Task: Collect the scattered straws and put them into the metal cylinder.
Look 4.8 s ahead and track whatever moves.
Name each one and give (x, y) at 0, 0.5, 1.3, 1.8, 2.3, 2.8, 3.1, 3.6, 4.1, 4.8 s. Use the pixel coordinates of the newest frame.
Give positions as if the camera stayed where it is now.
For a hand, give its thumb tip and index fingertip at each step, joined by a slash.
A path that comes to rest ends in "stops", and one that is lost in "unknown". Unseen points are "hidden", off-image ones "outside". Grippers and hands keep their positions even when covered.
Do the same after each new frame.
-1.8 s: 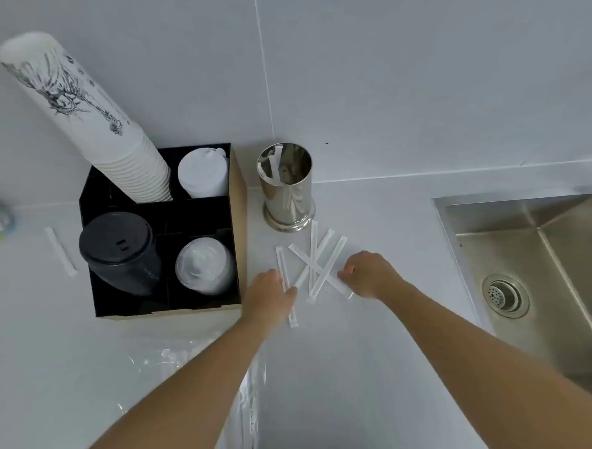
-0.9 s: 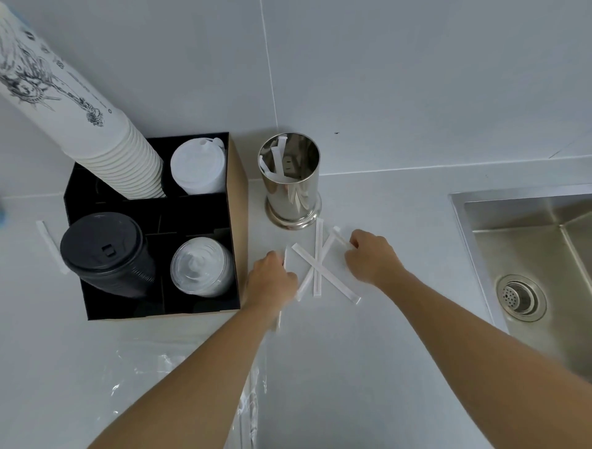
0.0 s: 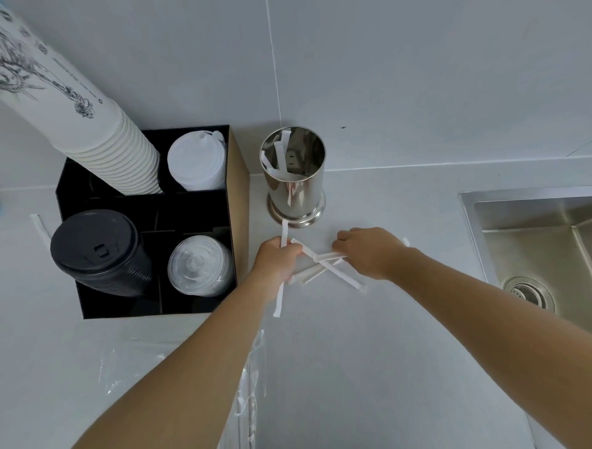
small bunch of white wrapped straws: (282, 268) (283, 266) (288, 282) (289, 278) (303, 243) (299, 274) (297, 273) (272, 234) (241, 134) (272, 159)
small bunch of white wrapped straws: (339, 258) (354, 260) (356, 255) (354, 248) (376, 233) (369, 250) (370, 245) (381, 207) (351, 98) (282, 156)
left hand: (296, 248)/(300, 251) (285, 245)/(289, 245) (290, 252)/(289, 258) (304, 243)/(289, 263) (320, 232)/(308, 267) (315, 263)/(311, 278) (314, 276)/(314, 287) (292, 241)/(293, 239) (251, 144)/(255, 138) (256, 139)/(254, 134)
right hand: (347, 251)/(338, 250) (370, 269)/(367, 265) (372, 266)/(368, 261) (361, 257)/(366, 264) (357, 239)/(372, 262) (351, 247)/(359, 265) (352, 245)/(352, 270) (351, 213)/(348, 223) (334, 114)/(328, 120) (319, 117)/(316, 123)

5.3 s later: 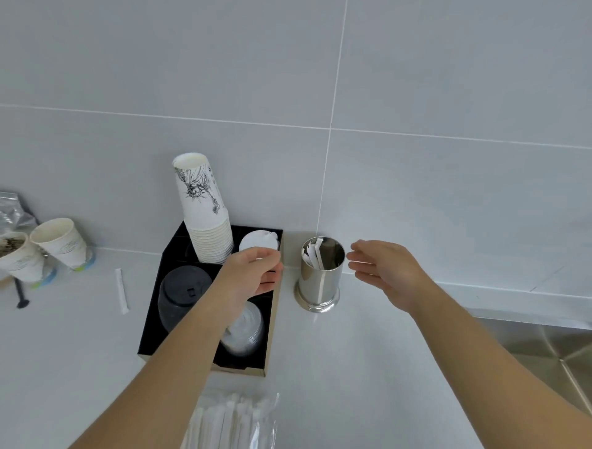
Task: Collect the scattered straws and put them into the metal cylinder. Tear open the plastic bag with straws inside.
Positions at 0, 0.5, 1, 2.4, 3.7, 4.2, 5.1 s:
clear plastic bag: (227, 421) (227, 421) (227, 421) outside outside outside outside
large bundle of white wrapped straws: (227, 424) (227, 424) (227, 424) outside outside outside outside
left hand: (277, 256)/(279, 257) (193, 350)/(201, 347) (125, 427)/(132, 426) (135, 441)/outside outside outside outside
right hand: (356, 245)/(350, 250) (338, 314)/(328, 318) (302, 376)/(298, 380) outside outside outside outside

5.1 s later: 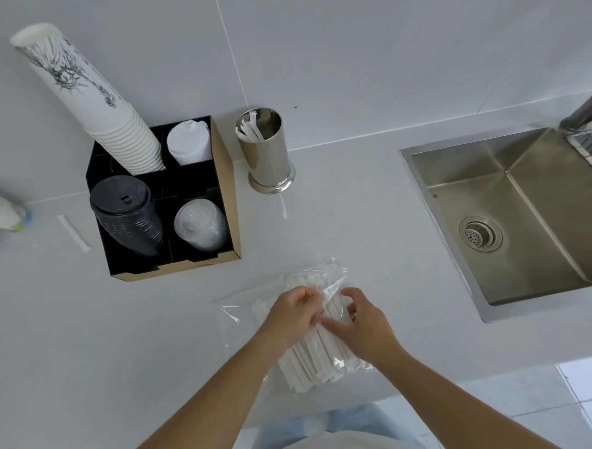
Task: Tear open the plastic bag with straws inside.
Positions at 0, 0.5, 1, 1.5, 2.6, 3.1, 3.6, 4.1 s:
clear plastic bag: (298, 329) (299, 328) (295, 330) (293, 329) (285, 332) (280, 320) (273, 302) (289, 301)
large bundle of white wrapped straws: (314, 335) (314, 331) (312, 332) (307, 330) (297, 336) (295, 333) (297, 326) (322, 318)
left hand: (321, 297)/(323, 308) (292, 306)/(303, 302) (281, 309)/(294, 314) (299, 350)/(294, 331) (256, 344)/(268, 327) (221, 310)/(226, 301) (198, 272)/(205, 270) (209, 279)/(205, 268)
right hand: (321, 317)/(338, 294) (321, 317)/(340, 289) (322, 316)/(340, 289) (322, 317)/(339, 291) (312, 337)/(325, 296) (313, 338)/(325, 298) (319, 343)/(313, 306) (352, 332)/(342, 305)

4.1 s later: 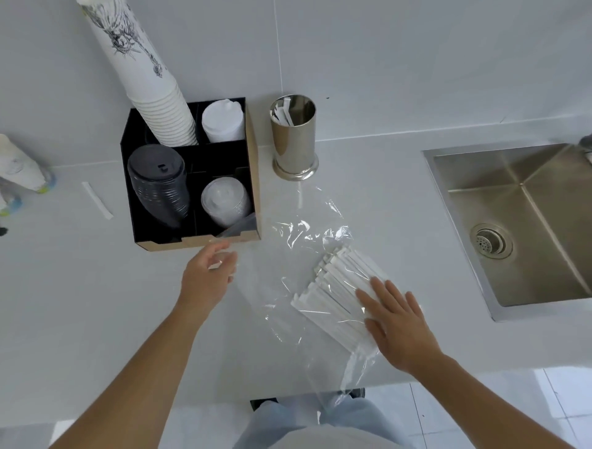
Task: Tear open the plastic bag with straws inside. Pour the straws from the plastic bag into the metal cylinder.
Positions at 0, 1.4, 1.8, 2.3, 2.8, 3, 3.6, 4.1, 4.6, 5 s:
clear plastic bag: (310, 282) (334, 258) (343, 234) (365, 219) (369, 178) (374, 143) (366, 43) outside outside (389, 9)
large bundle of white wrapped straws: (340, 301) (376, 291) (375, 278) (382, 268) (369, 229) (365, 203) (341, 120) (345, 73) (396, 76) (404, 92)
left hand: (235, 252)/(233, 242) (339, 266)/(343, 272) (360, 245)/(363, 254) (332, 228)/(344, 243) (343, 206)/(358, 208) (334, 174)/(362, 174) (316, 95)/(345, 95) (309, 38)/(348, 39) (329, 93)/(351, 87) (342, 118)/(351, 112)
right hand: (368, 318)/(359, 292) (377, 317)/(372, 305) (383, 268)/(390, 281) (413, 211)/(430, 234) (416, 125)/(424, 155) (424, 53)/(430, 92) outside outside outside outside

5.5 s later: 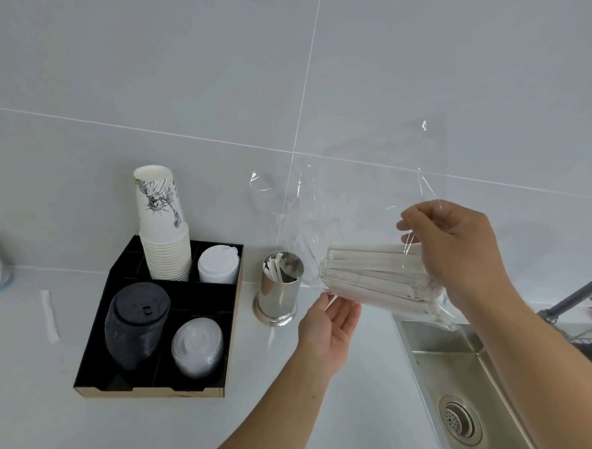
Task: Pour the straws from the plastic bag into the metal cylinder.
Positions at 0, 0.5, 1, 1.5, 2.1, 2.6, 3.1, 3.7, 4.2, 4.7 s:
clear plastic bag: (365, 227) (354, 220) (351, 214) (338, 211) (343, 211) (334, 208) (320, 208) (316, 212) (293, 214) (306, 201)
large bundle of white wrapped straws: (381, 282) (369, 271) (376, 266) (342, 265) (336, 261) (321, 254) (316, 246) (309, 242) (292, 247) (298, 241)
left hand: (331, 292)/(343, 290) (332, 290)/(341, 286) (343, 294)/(352, 292) (338, 287)/(348, 282) (324, 272)/(335, 267) (307, 266)/(323, 272) (321, 256)/(328, 254) (316, 249)/(325, 246) (307, 260)/(320, 268) (307, 252)/(322, 260)
right hand: (407, 209)/(400, 219) (393, 202)/(386, 209) (394, 188)/(386, 198) (381, 177)/(382, 194) (377, 170)/(371, 185) (356, 164)/(362, 179) (335, 156)/(332, 165) (342, 225)/(344, 200) (319, 224)/(314, 218) (334, 183)/(329, 183)

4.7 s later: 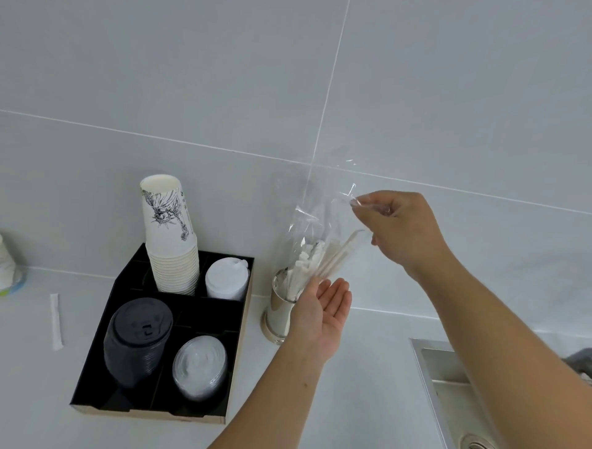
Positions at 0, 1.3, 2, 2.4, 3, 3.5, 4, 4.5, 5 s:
clear plastic bag: (324, 222) (308, 229) (327, 204) (332, 191) (332, 183) (347, 173) (354, 168) (374, 150) (381, 141)
left hand: (322, 274)/(338, 283) (294, 277)/(283, 273) (305, 289)/(295, 266) (304, 299)/(296, 270) (296, 303)/(285, 299) (302, 301)/(290, 294) (305, 295)/(291, 286) (310, 294)/(294, 283) (305, 296)/(290, 285)
right hand: (356, 203)/(351, 203) (319, 257)/(332, 266) (334, 228)/(326, 231) (341, 221)/(334, 226) (339, 215)/(334, 217) (338, 213)/(339, 222) (348, 213)/(348, 223) (359, 198)/(359, 207) (367, 192)/(366, 201)

